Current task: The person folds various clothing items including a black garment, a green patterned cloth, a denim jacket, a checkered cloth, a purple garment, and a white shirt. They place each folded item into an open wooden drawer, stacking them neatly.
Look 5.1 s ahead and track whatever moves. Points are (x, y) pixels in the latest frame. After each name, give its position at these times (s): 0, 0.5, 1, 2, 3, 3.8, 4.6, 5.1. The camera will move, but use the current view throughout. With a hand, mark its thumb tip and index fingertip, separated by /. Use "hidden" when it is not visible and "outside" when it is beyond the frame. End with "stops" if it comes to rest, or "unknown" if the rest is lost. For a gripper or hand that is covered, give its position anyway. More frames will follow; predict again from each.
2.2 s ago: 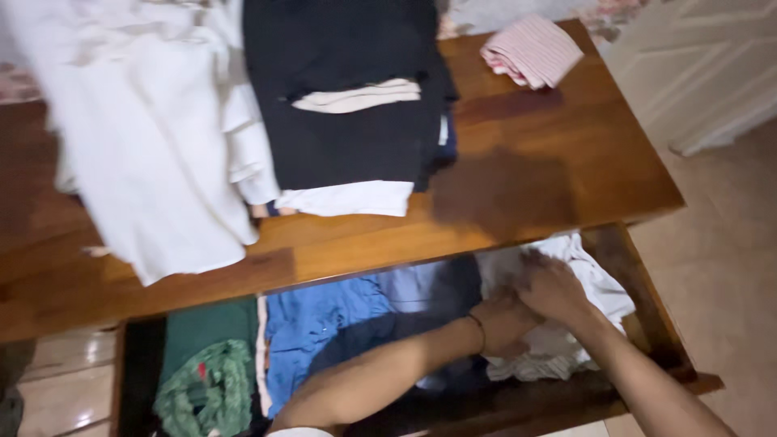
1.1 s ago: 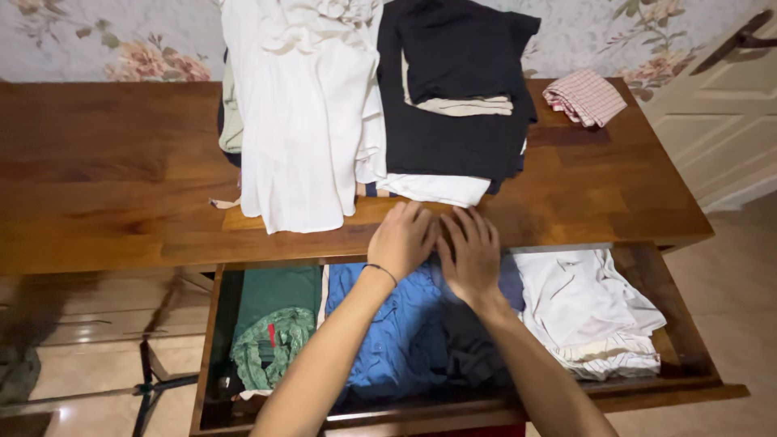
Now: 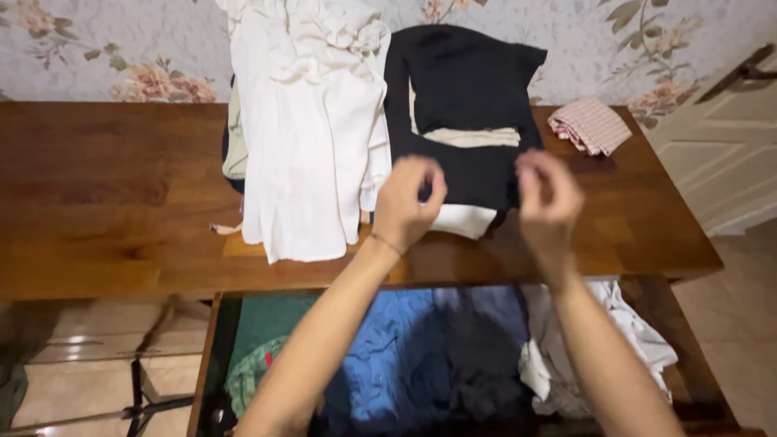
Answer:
small folded black garment: (467, 83) (470, 91) (514, 68) (525, 356) (584, 289) (597, 287) (586, 293) (617, 308)
left hand: (437, 176)/(434, 177) (429, 83)/(413, 75) (543, 128)/(537, 95) (492, 351)/(494, 330) (545, 269)/(537, 261) (593, 281)/(588, 270) (574, 297)/(574, 280) (536, 340)/(556, 324)
right hand: (529, 174)/(527, 164) (505, 104)/(520, 87) (562, 128)/(544, 107) (549, 355)/(534, 334) (612, 275)/(607, 256) (592, 273)/(592, 256) (581, 276)/(588, 265) (593, 325)/(603, 321)

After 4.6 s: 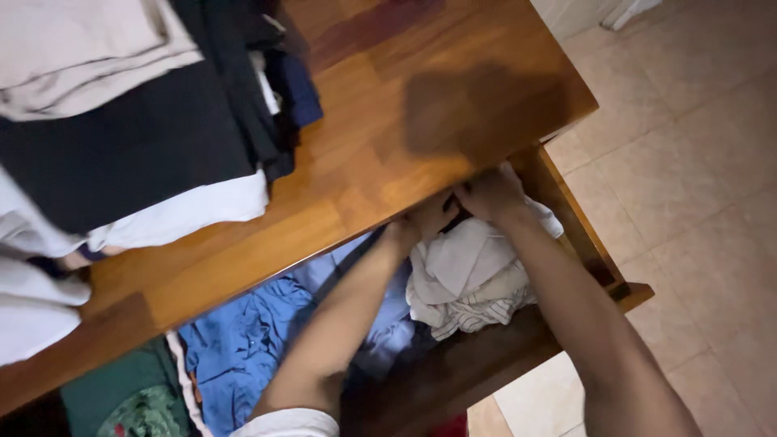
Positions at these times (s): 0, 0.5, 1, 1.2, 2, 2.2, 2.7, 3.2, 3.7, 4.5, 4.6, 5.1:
small folded black garment: (456, 209) (483, 229) (372, 294) stops
folded beige cloth: (85, 51) (85, 51) (85, 51) (85, 51) (85, 51) (85, 51) (85, 51) outside (165, 216) (185, 337) (177, 338) (173, 348)
left hand: (454, 207)/(454, 185) (390, 305)/(409, 279) (148, 366)/(100, 322) (148, 369)/(102, 328) (156, 371)/(99, 324) (130, 369)/(87, 324) outside (7, 1)/outside (29, 254)/(55, 208) (73, 384)/(112, 336) (55, 388)/(104, 342) (21, 405)/(73, 344)
right hand: (452, 184)/(462, 164) (467, 249)/(479, 238) (132, 352)/(105, 307) (156, 349)/(117, 305) (150, 365)/(114, 317) (147, 365)/(113, 323) (123, 120)/(125, 67) outside (154, 226)/(135, 181) (125, 201)/outside (134, 206)/(10, 101) (183, 314)/(170, 272)

